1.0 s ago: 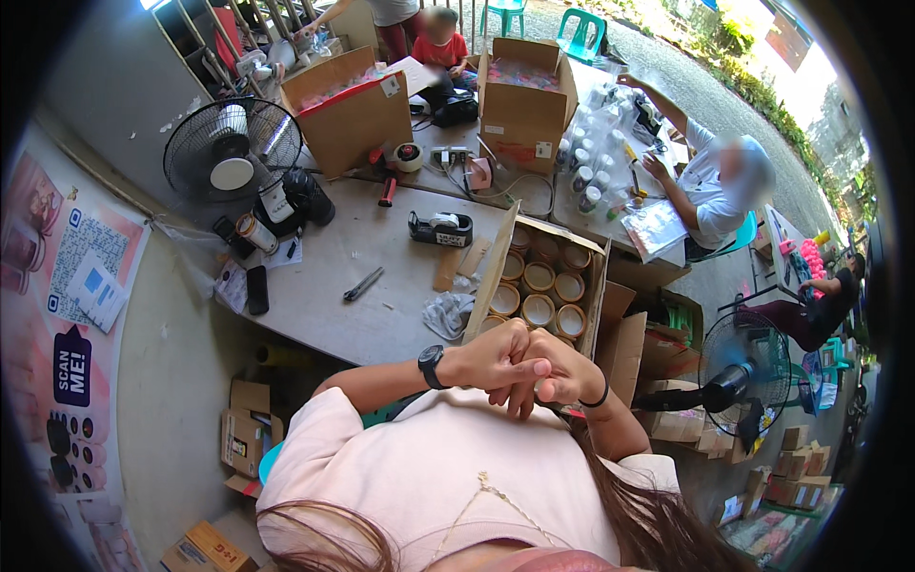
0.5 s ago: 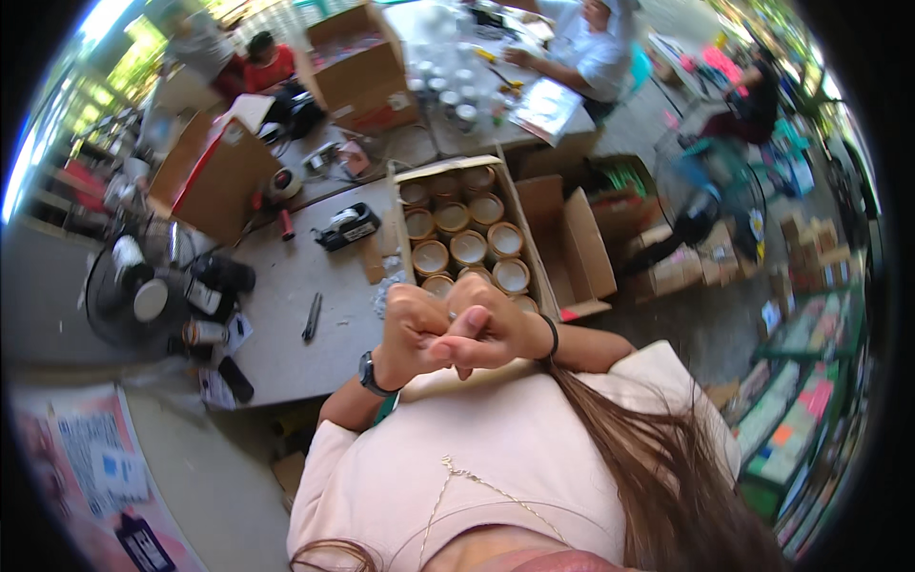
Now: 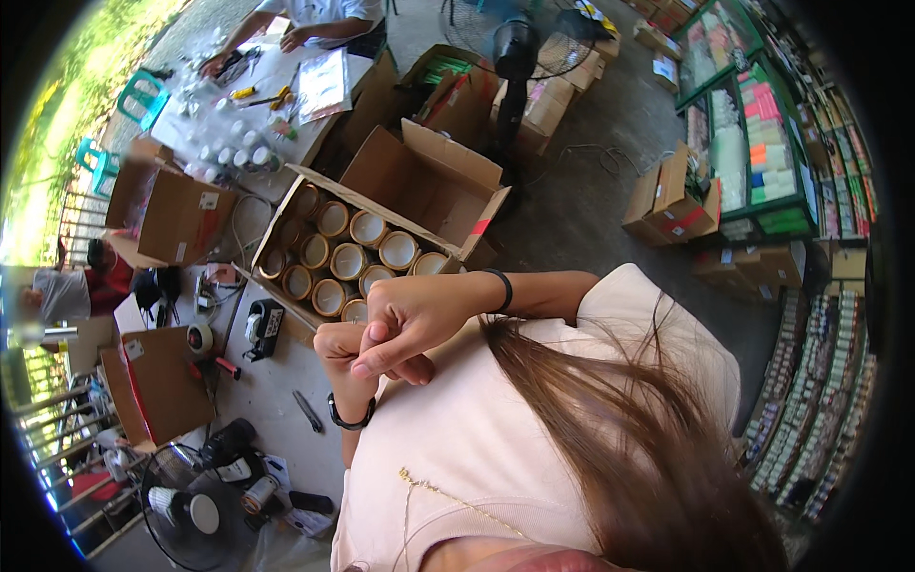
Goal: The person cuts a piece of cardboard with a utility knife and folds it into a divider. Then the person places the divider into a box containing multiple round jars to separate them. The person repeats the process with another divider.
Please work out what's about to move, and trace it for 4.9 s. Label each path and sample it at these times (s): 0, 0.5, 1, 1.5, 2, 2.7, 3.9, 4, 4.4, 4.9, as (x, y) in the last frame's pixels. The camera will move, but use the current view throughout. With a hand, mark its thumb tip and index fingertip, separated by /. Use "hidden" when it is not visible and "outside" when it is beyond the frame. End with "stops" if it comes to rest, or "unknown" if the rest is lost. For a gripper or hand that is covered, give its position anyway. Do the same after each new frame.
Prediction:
empty open cardboard box with red tape: (425, 186) (425, 186) (425, 186) (425, 186) (426, 188) (540, 216) (430, 194) stops
left hand: (374, 319)/(378, 356) (406, 311)/(400, 328) (448, 309)/(436, 305) (484, 285)/(462, 270) (481, 287)/(455, 265) (467, 281)/(445, 255) (475, 283)/(451, 257) (474, 281)/(450, 259) (479, 263)/(462, 247) (543, 285)/(553, 267)
right hand: (361, 371)/(418, 377) (412, 344)/(426, 343) (444, 333)/(463, 320) (463, 211)/(481, 213) (482, 213)/(482, 226) (628, 230)/(623, 236) (517, 228)/(516, 237) (509, 230)/(513, 239) (477, 263)/(475, 264) (565, 292)/(555, 283)

